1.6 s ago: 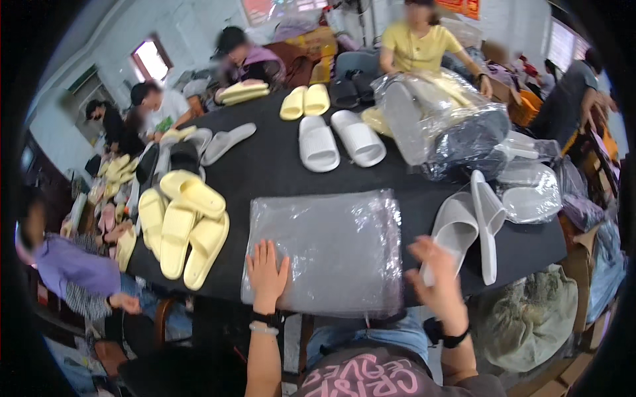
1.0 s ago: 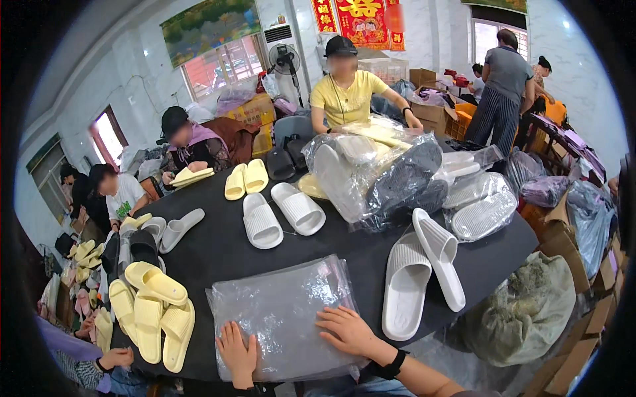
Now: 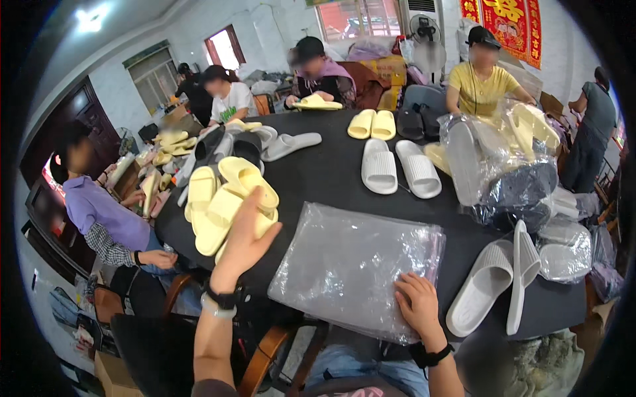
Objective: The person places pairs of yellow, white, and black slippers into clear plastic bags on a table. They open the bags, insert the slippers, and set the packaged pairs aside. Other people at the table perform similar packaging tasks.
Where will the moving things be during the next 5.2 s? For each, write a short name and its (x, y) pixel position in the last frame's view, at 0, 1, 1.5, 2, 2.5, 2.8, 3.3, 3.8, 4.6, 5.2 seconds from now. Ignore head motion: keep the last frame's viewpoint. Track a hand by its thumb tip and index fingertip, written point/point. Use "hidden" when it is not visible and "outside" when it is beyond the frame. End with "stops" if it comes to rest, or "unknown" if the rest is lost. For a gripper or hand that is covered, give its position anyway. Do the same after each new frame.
left hand: (272, 226)/(259, 192) (331, 235)/(323, 215) (341, 239)/(336, 218) unknown
right hand: (398, 296)/(398, 285) (401, 296)/(402, 285) (401, 278)/(403, 263) (418, 262)/(423, 248) (386, 295)/(390, 268) (389, 305)/(395, 278) stops

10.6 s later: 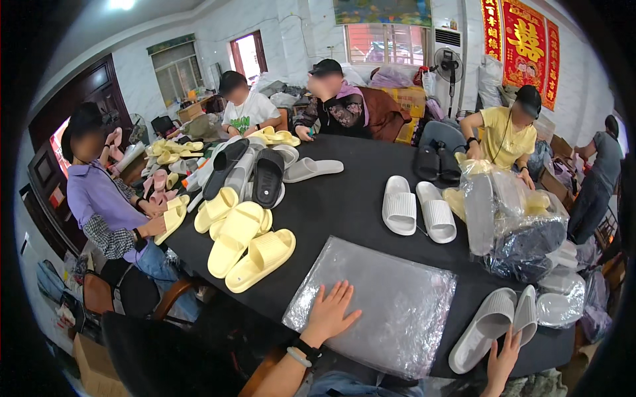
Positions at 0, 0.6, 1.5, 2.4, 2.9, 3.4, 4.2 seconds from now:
pair of light gray slippers: (499, 326) (502, 328) (383, 305) (376, 308) (380, 305) (338, 284) (230, 194)
left hand: (359, 312)/(349, 286) (361, 312)/(351, 285) (346, 314)/(350, 292) (332, 300)/(331, 282) (388, 317)/(383, 297) (338, 291)/(336, 276) (223, 198)/(226, 190)
right hand: (498, 345)/(512, 326) (504, 334)/(512, 323) (382, 322)/(384, 299) (416, 330)/(420, 317) (413, 331)/(419, 316) (412, 335)/(415, 322) (410, 337)/(414, 325)

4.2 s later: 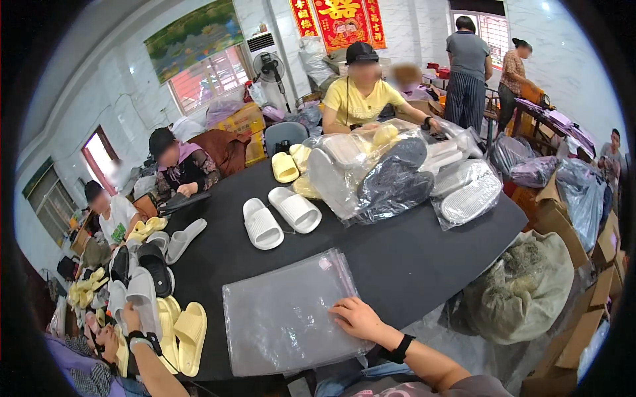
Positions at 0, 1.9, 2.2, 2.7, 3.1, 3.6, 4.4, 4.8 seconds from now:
pair of light gray slippers: (135, 304) (120, 316) stops
pair of light gray slippers: (466, 193) (466, 193) (466, 193) (466, 193) (466, 193) (466, 193) (467, 196) (442, 179)
clear plastic bag: (466, 193) (466, 193) (466, 193) (466, 193) (466, 193) (466, 193) (462, 196) (434, 178)
left hand: (133, 311)/(130, 302) (174, 351)/(152, 337) (236, 350)/(218, 336) (273, 348)/(254, 334) (271, 347)/(252, 332) stops
right hand: (338, 321)/(332, 311) (340, 320)/(334, 311) (340, 319)/(332, 311) (359, 321)/(345, 310) (361, 378)/(345, 374) (447, 301)/(436, 297) (475, 199)/(479, 197) (430, 232)/(433, 207)

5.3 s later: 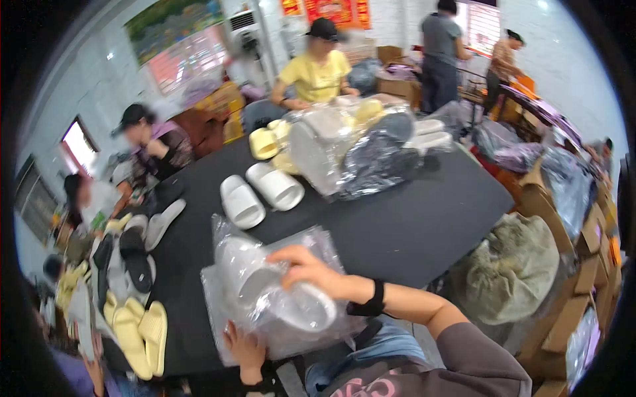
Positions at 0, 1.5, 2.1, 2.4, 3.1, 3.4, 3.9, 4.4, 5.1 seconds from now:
pair of light gray slippers: (273, 283) (274, 309) (263, 305) (264, 303) (271, 300) (275, 298) (269, 300) (266, 302) (274, 299)
clear plastic bag: (268, 280) (276, 304) (272, 298) (275, 296) (276, 296) (282, 294) (278, 297) stops
left hand: (261, 335)/(252, 333) (250, 334)/(239, 327) (197, 328)/(209, 322) (220, 325)/(214, 312) (234, 329)/(219, 314) (240, 323)/(230, 311) unknown
right hand: (289, 290)/(286, 287) (306, 272)/(285, 264) (341, 287)/(319, 289) (349, 287)/(322, 288) (343, 337)/(324, 317) (349, 321)/(335, 317) (336, 311)/(324, 308) (277, 321)/(264, 312) (278, 310)/(265, 304)

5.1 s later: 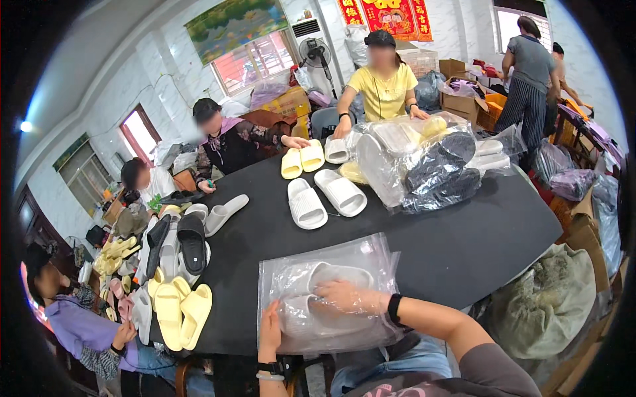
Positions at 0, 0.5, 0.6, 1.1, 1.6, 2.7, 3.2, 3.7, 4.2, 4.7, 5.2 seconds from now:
pair of light gray slippers: (324, 298) (407, 278) (424, 274) (310, 309) (354, 297) (355, 296) (321, 302) (213, 299) (197, 290) stops
left hand: (273, 311)/(277, 302) (299, 315)/(278, 300) (299, 316)/(279, 300) (294, 322)/(280, 305) (296, 316)/(285, 301) (367, 303)/(356, 286) (334, 311)/(319, 300) (222, 300)/(218, 296) (208, 297)/(199, 288) (280, 318)/(263, 306) (322, 322)/(308, 305)
right hand: (325, 309)/(314, 301) (417, 291)/(412, 287) (435, 280)/(434, 275) (331, 343)/(321, 326) (358, 306)/(354, 296) (395, 289)/(393, 273) (388, 305)/(385, 286) (393, 307)/(389, 286) (392, 307)/(389, 286) (390, 311)/(386, 290) (385, 313)/(382, 293)

